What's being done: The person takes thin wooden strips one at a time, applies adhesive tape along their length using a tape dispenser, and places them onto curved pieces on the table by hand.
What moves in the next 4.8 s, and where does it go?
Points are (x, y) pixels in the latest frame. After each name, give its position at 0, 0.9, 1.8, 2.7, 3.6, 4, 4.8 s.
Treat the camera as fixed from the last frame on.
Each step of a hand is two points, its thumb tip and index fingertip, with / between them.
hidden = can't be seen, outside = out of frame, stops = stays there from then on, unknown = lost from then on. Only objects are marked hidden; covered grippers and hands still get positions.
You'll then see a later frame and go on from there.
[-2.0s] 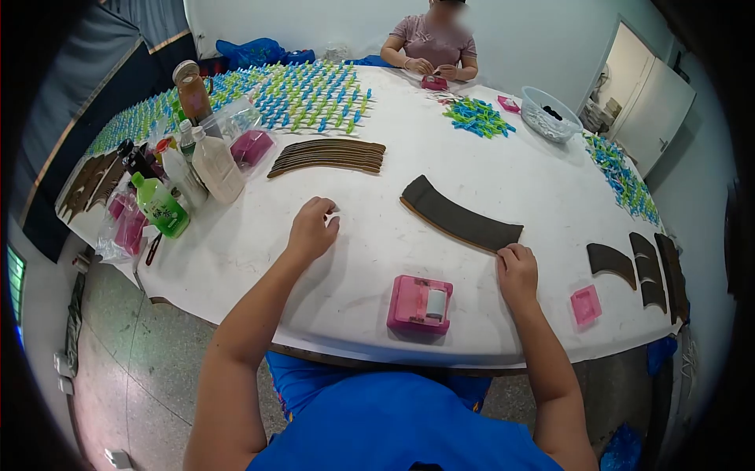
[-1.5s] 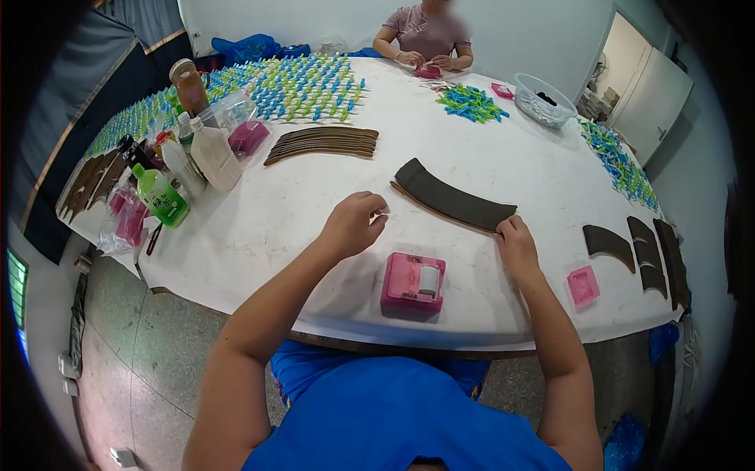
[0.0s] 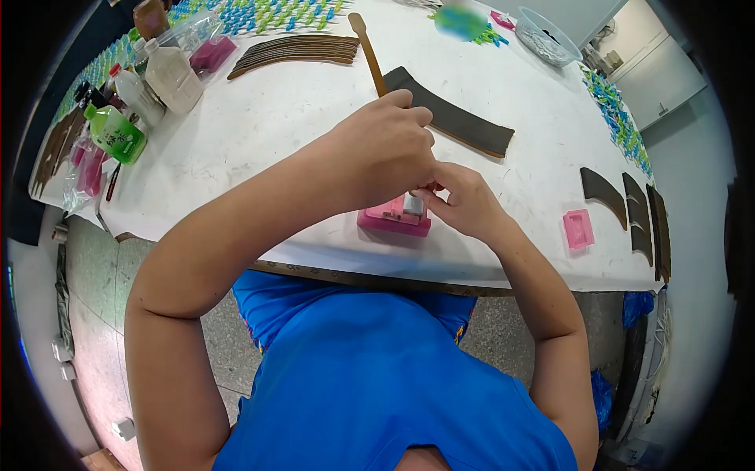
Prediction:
thin curved brown wooden strip: (385, 97) (341, 182) (468, 207) (465, 151) (333, 55) (303, 70) (289, 66)
left hand: (409, 165)/(404, 173) (384, 197)/(397, 190) (401, 202)/(411, 191) (383, 150)/(390, 139) (246, 97)/(242, 92) (245, 87)/(241, 89) (234, 86)/(218, 88)
right hand: (419, 192)/(422, 185) (447, 203)/(434, 196) (544, 229)/(540, 224) (566, 181)/(567, 173) (427, 73)/(426, 63) (365, 68)/(367, 67) (350, 72)/(352, 70)

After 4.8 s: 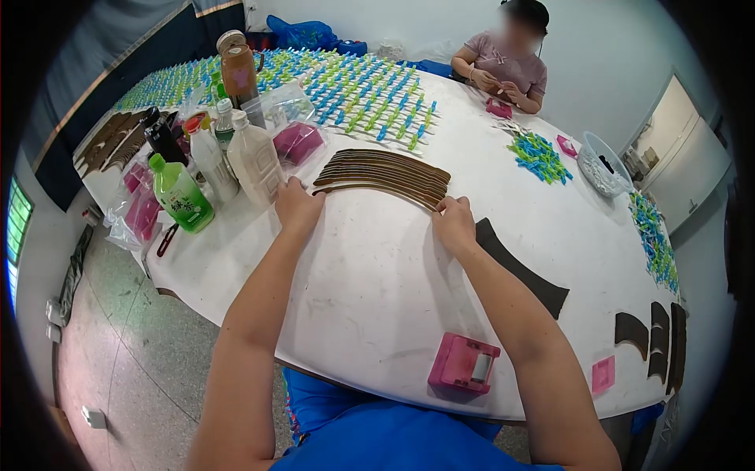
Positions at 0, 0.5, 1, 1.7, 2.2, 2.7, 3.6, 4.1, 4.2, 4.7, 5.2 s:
left hand: (320, 194)/(302, 188) (320, 189)/(297, 181) (379, 214)/(375, 196) (381, 215)/(378, 197) (357, 213)/(347, 204) (350, 211)/(335, 196) outside unknown
right hand: (439, 214)/(440, 211) (437, 212)/(440, 208) (423, 232)/(434, 220) (422, 229)/(440, 219) (455, 250)/(460, 238) (540, 320)/(545, 313) (543, 330)/(551, 318) stops

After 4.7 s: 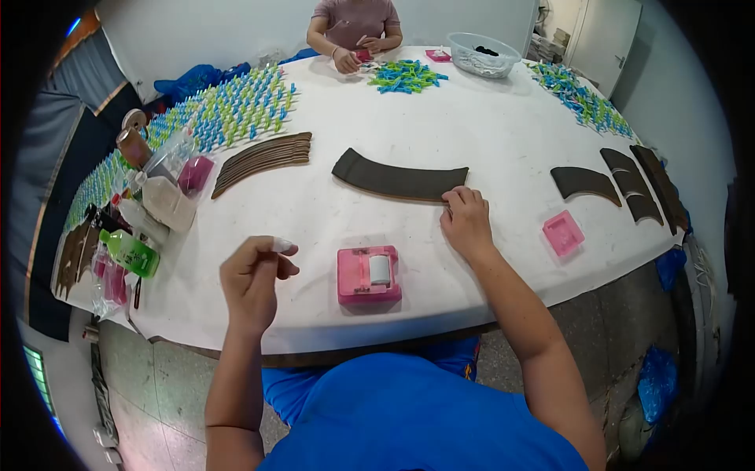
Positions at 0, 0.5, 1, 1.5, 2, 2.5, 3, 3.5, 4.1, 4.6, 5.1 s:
thin curved brown wooden strip: (387, 195) (387, 195) (387, 197) (355, 221) (293, 215) (317, 195) (305, 252) (322, 269) (423, 263) (459, 211) (394, 219)
left hand: (268, 258)/(284, 247) (288, 259)/(295, 251) (287, 266)/(293, 257) (332, 237)/(338, 222) (327, 243)/(335, 239) (340, 249)/(340, 254) (331, 266)/(340, 262) (348, 276)/(357, 268) (360, 276)/(370, 267) (386, 267)/(396, 253) (314, 245)/(314, 235)
right hand: (449, 211)/(447, 198) (450, 210)/(448, 203) (447, 205)/(448, 201) (404, 214)/(407, 211) (383, 252)/(380, 243) (379, 265)/(371, 257) (392, 266)/(380, 260) (409, 266)/(397, 263) (514, 258)/(508, 255) (546, 169)/(538, 161) (504, 209)/(502, 208)

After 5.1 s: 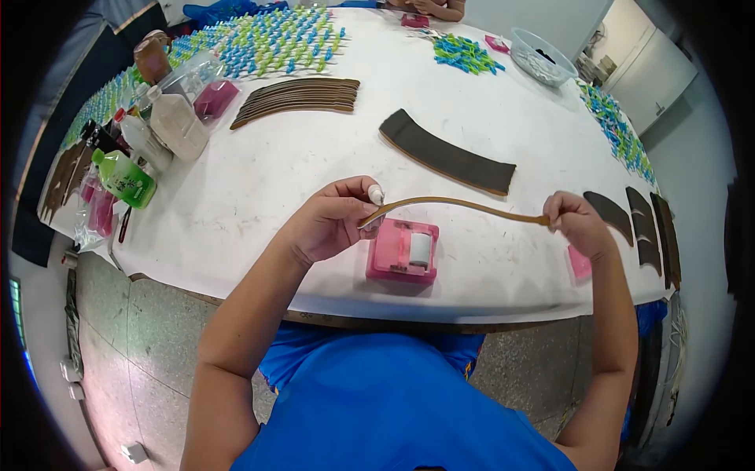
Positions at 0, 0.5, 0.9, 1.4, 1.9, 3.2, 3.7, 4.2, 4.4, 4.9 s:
thin curved brown wooden strip: (455, 201) (363, 132) (318, 120) (295, 125) (293, 116) (293, 116) (294, 117) (290, 111) stops
left hand: (369, 210)/(373, 199) (262, 188)/(265, 177) (224, 160)/(224, 146) (238, 143)/(229, 130) (233, 136)/(223, 126) (231, 133)/(218, 126) (231, 133)/(218, 127) (244, 124)/(238, 113) (94, 165)/(116, 84) unknown
right hand: (556, 222)/(555, 220) (472, 171)/(468, 138) (398, 120)/(398, 116) (352, 120)/(354, 116) (350, 119)/(351, 116) (334, 137)/(349, 124) (337, 135)/(346, 124) (478, 186)/(485, 191) (488, 202)/(493, 203) (488, 206)/(492, 191)

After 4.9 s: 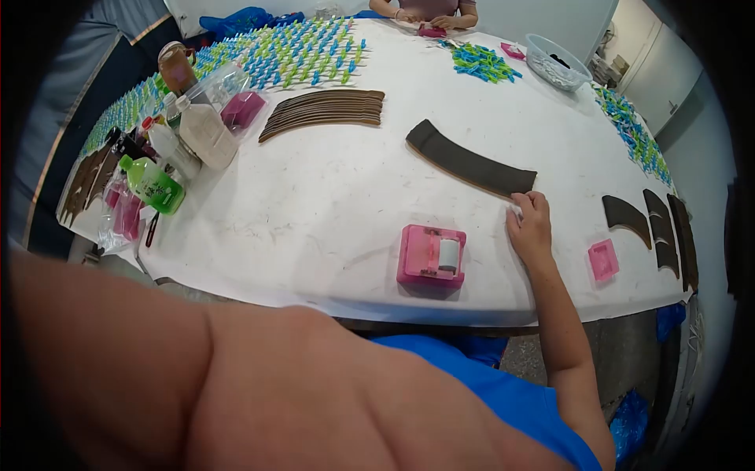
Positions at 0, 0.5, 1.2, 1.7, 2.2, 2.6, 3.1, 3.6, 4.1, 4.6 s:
thin curved brown wooden strip: (455, 177) (455, 177) (455, 177) (456, 179) (457, 177) (423, 198) (427, 208) (426, 207) (426, 207) (419, 206)
right hand: (511, 213)/(515, 198) (512, 212)/(515, 195) (515, 202)/(515, 198) (515, 198)/(516, 196) (515, 200)/(519, 198) (487, 215)/(492, 210) (496, 227)/(500, 208) (521, 228)/(518, 220) (511, 223)/(504, 215) (416, 188)/(404, 182)

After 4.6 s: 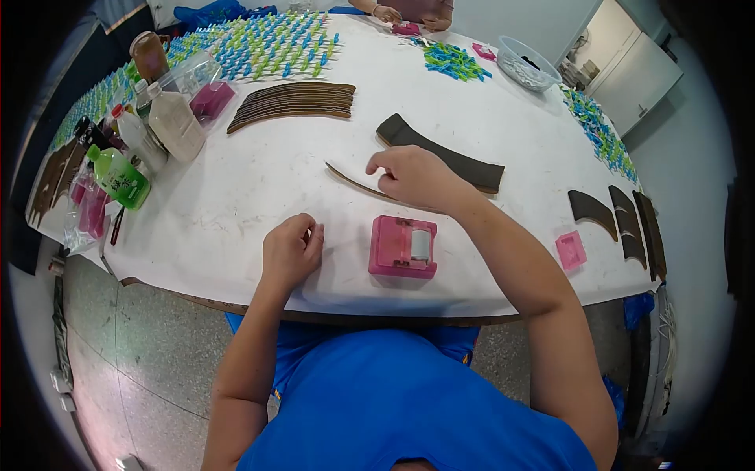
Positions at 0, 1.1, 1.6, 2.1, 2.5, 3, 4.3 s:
thin curved brown wooden strip: (389, 198) (383, 196) (362, 154) (397, 146) (347, 193) (356, 230) (516, 192)
left hand: (320, 227)/(311, 232) (408, 196)/(406, 192) (405, 212)/(409, 210) (427, 222)/(421, 225) (389, 229)/(398, 228) (397, 245)/(408, 238) (440, 235)/(442, 221)
right hand: (388, 179)/(376, 173) (452, 205)/(455, 201) (436, 231)/(437, 225) (426, 240)/(424, 231) (434, 238)/(429, 232) (453, 246)/(443, 242) (598, 172)/(594, 159)

